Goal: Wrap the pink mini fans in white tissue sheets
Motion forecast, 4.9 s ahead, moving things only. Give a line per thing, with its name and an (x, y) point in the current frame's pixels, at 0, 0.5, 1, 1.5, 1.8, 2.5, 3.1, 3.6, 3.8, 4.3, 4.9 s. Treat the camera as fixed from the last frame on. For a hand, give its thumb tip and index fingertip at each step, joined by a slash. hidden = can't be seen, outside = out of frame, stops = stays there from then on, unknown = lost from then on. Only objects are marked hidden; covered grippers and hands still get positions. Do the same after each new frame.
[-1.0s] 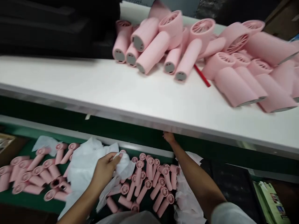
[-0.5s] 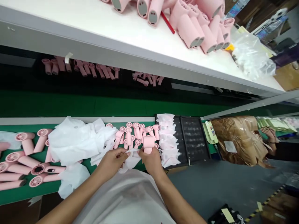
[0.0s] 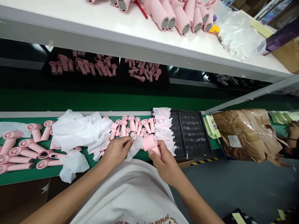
pink mini fan: (151, 145) (147, 151) (148, 139) (145, 135) (142, 132) (147, 129) (139, 130) (127, 128) (129, 129) (170, 133) hidden
white tissue sleeve: (134, 148) (137, 143) (138, 131) (137, 126) (136, 128) (145, 131) (137, 131) (126, 128) (127, 129) (165, 138) (172, 111)
left hand: (133, 140)/(135, 145) (139, 147)/(144, 147) (141, 138)/(138, 134) (152, 137)/(148, 133) (151, 141)/(148, 140) (153, 140)/(152, 135) (132, 110)/(133, 110) (117, 112)/(119, 108) (123, 116)/(122, 117) (165, 128)/(163, 122) (171, 117)/(169, 112)
right hand: (150, 149)/(149, 145) (147, 155)/(147, 145) (147, 143)/(152, 141) (147, 147)/(156, 134) (147, 151)/(155, 138) (146, 150)/(154, 134) (149, 153)/(151, 137) (148, 145)/(148, 129) (149, 140)/(146, 140) (168, 137)/(167, 135) (176, 111)/(173, 110)

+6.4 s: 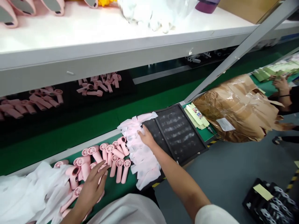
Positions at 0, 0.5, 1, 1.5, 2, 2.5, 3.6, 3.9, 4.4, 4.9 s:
pink mini fan: (123, 145) (123, 145) (123, 145) (115, 147) outside (72, 209) (60, 208) (72, 200) outside outside
left hand: (106, 175)/(110, 166) (91, 195)/(96, 185) (26, 220)/(18, 208) outside outside outside outside outside outside outside
right hand: (139, 132)/(144, 125) (151, 148)/(151, 141) (114, 173)/(117, 166) (96, 161)/(104, 156) outside outside outside outside unknown

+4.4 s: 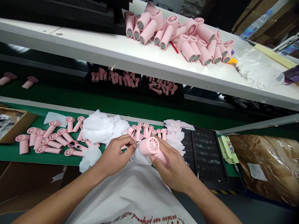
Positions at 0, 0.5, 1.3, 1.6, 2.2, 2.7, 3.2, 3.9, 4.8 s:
pink mini fan: (152, 149) (146, 155) (145, 152) (151, 147) (142, 130) (141, 138) (134, 128) (142, 135) hidden
white tissue sleeve: (140, 157) (136, 160) (138, 145) (138, 137) (140, 125) (139, 134) (135, 131) (142, 139) (175, 130)
left hand: (135, 145)/(135, 152) (135, 147)/(135, 152) (138, 146)/(139, 150) (147, 155)/(148, 151) (147, 130)/(141, 125) (141, 121)/(141, 118) (137, 121)/(137, 121) (153, 128)/(150, 128) (156, 136)/(153, 139)
right hand: (152, 158)/(148, 140) (148, 162)/(143, 144) (147, 158)/(146, 141) (149, 151)/(145, 138) (148, 148)/(154, 134) (145, 149)/(155, 133) (153, 144)/(150, 148) (163, 144)/(161, 143) unknown

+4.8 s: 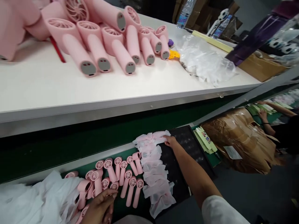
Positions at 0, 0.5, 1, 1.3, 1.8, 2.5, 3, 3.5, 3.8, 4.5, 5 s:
white tissue sleeve: (147, 153) (161, 137) stops
pink mini fan: (137, 162) (129, 162) (105, 171) (72, 194) (102, 203) outside outside (97, 219) (87, 213) outside outside
left hand: (117, 191)/(117, 191) outside outside outside (74, 223)/outside outside outside outside/(98, 222) outside outside outside/(59, 203)

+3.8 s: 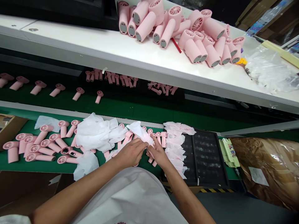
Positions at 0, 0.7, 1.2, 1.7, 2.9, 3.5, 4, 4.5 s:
pink mini fan: (147, 139) (139, 133) (145, 136) (153, 129) (175, 152) hidden hidden hidden
white tissue sleeve: (140, 133) (135, 131) (140, 134) (149, 131) (164, 161) (186, 133) stops
pink mini fan: (99, 96) (99, 96) (99, 96) (99, 96) (99, 96) (99, 96) (99, 96) (142, 98)
left hand: (143, 151)/(150, 148) (145, 135)/(144, 136) (145, 122)/(146, 123) (152, 122)/(157, 123) (184, 157)/(179, 155) (156, 142)/(152, 143) (141, 125)/(139, 127) (139, 106)/(137, 108)
right hand: (148, 144)/(147, 142) (144, 145)/(151, 134) (147, 147)/(149, 145) (156, 140)/(160, 142) (176, 145)/(174, 143) (186, 131)/(187, 134) (184, 128)/(184, 132) (149, 147)/(146, 147)

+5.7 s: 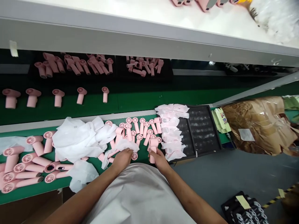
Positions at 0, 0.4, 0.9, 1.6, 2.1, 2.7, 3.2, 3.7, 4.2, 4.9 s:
pink mini fan: (153, 147) (154, 140) (154, 145) (143, 164) (140, 148) (143, 145) (142, 139) (139, 133) (140, 134) (133, 129)
white tissue sleeve: (123, 147) (130, 152) (126, 149) (134, 156) (129, 145) (138, 137) (132, 127) (140, 126) (134, 122) (121, 122)
left hand: (131, 154)/(133, 156) (130, 147)/(128, 152) (135, 152)/(131, 154) (132, 155)/(126, 163) (129, 151)/(124, 158) (131, 148)/(130, 154) (136, 150)/(135, 153) (119, 124)/(127, 131) (138, 130)/(132, 124) (123, 120)/(122, 116)
right hand: (150, 149)/(149, 152) (152, 145)/(147, 143) (152, 151)/(151, 151) (150, 173)/(141, 166) (137, 166)/(133, 153) (148, 156)/(144, 151) (142, 152)/(138, 138) (140, 147)/(140, 139) (141, 141)/(145, 131) (135, 149)/(135, 143)

